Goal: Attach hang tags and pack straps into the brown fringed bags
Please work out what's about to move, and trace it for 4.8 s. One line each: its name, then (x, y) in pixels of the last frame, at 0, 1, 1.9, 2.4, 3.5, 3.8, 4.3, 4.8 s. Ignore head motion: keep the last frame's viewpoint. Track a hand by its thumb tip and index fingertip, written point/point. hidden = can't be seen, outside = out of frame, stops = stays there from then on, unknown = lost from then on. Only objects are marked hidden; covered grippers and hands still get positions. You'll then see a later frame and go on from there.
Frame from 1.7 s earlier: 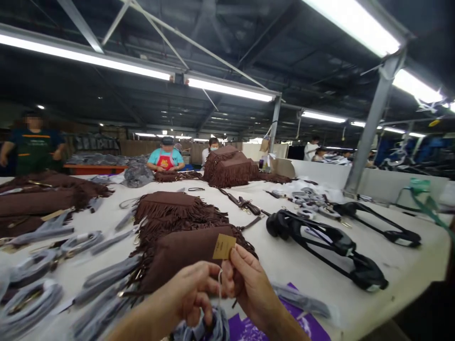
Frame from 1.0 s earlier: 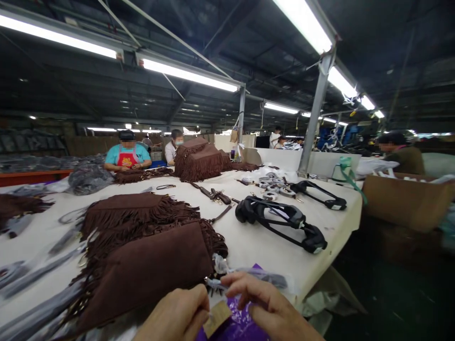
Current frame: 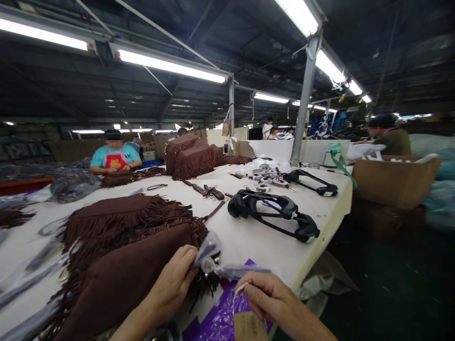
brown cardboard hang tag: (249, 328) (212, 297) hidden hidden hidden hidden hidden hidden
brown fringed bag: (132, 275) (126, 281) (105, 296) (120, 295) (120, 290) stops
left hand: (198, 267)/(202, 268) (179, 249)/(182, 251) (191, 274)/(189, 290) (194, 288)/(186, 290) (187, 283)/(180, 284) (180, 295)/(187, 290) (176, 302)/(186, 295) (175, 300)/(183, 297)
right hand: (241, 288)/(236, 302) (206, 263)/(206, 274) (194, 285)/(200, 299) unknown

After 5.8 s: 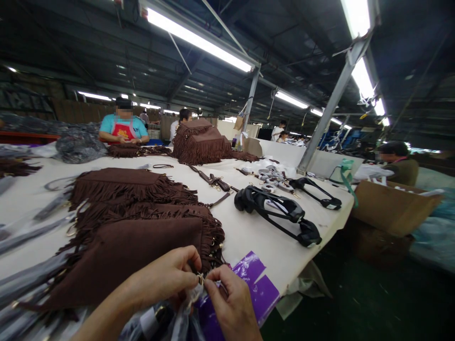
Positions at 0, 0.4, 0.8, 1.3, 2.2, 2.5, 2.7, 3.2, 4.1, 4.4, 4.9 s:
brown cardboard hang tag: hidden hidden hidden hidden hidden hidden hidden hidden (218, 267) (214, 263) (209, 258)
left hand: (193, 286)/(201, 271) (195, 289)/(204, 276) (192, 282)/(201, 282) (187, 261)/(189, 266) (203, 262)/(205, 263) (204, 261)/(206, 263) (205, 262)/(208, 263) (195, 273)/(197, 269) (196, 266)/(195, 262) (206, 277)/(205, 273) (195, 257)/(210, 252)
right hand: (208, 278)/(205, 289) (204, 276)/(204, 288) (202, 278)/(203, 290) (204, 282)/(205, 284) (204, 255)/(209, 269) (206, 255)/(209, 269) (208, 255)/(210, 268) (209, 261)/(212, 273) (220, 266)/(221, 267) (207, 262)/(201, 250) (205, 258)/(198, 245)

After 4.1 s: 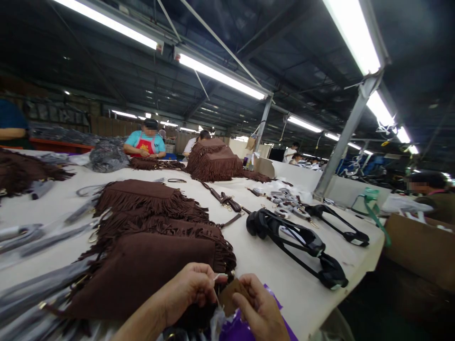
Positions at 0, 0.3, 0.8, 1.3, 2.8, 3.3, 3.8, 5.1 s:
brown cardboard hang tag: (232, 296) (229, 291) (223, 284) (199, 269) hidden hidden hidden hidden
brown fringed bag: (149, 271) (149, 271) (149, 271) (149, 271) (199, 210) outside outside outside
left hand: (211, 291)/(210, 286) (222, 305)/(221, 301) (210, 280)/(225, 278) (195, 253)/(202, 240) (172, 225)/(173, 221) outside (94, 318)/(114, 306) outside
right hand: (234, 296)/(235, 297) (221, 288)/(215, 274) (218, 283)/(212, 267) (231, 289)/(222, 281) unknown

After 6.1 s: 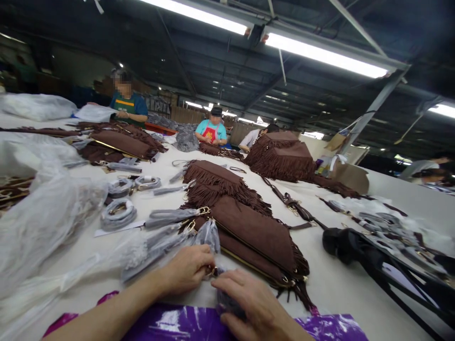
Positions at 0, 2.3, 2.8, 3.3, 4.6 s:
coiled strap in gray wrap: (229, 299) hidden hidden hidden (265, 303)
left hand: (206, 269)/(212, 276) (216, 215)/(213, 213) (209, 220)/(210, 226) (221, 234)/(219, 244) (225, 237)/(225, 240)

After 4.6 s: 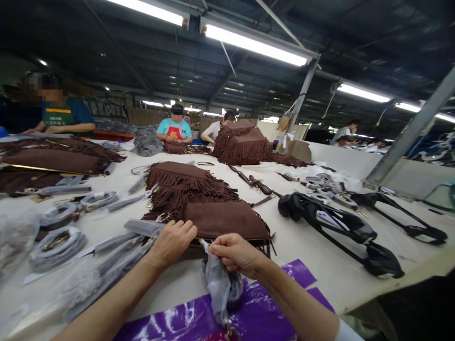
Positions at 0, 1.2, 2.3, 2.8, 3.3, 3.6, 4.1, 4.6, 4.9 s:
brown fringed bag: (226, 223) (226, 223) (214, 217) (220, 215) stops
coiled strap in gray wrap: (223, 282) (224, 271) hidden (230, 253) (220, 257) (216, 258) (211, 257) (205, 258) (205, 259)
left hand: (190, 235)/(191, 237) (247, 332)/outside (197, 219)/(197, 226) (204, 213)/(202, 221) (203, 207)/(198, 212) (203, 204)/(197, 211) stops
right hand: (210, 247)/(215, 253) (245, 264)/(246, 272) unknown

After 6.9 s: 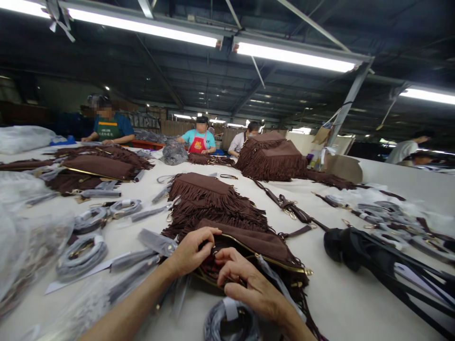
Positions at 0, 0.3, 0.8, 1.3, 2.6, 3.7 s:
brown fringed bag: (245, 250) (246, 251) (250, 245) (250, 245) (250, 245) (251, 263)
coiled strap in gray wrap: (231, 325) (231, 328) (229, 298) (231, 298) (229, 303) (221, 319)
left hand: (210, 245)/(212, 251) (211, 246)/(211, 253) (223, 236)/(223, 245) (230, 251)/(226, 259) (223, 259)/(224, 267) (214, 246)/(217, 255)
right hand: (230, 291)/(220, 292) (237, 306)/(224, 304) (232, 255)/(235, 264) (234, 249)/(233, 257) (234, 258)/(237, 274) (226, 324)/(223, 320)

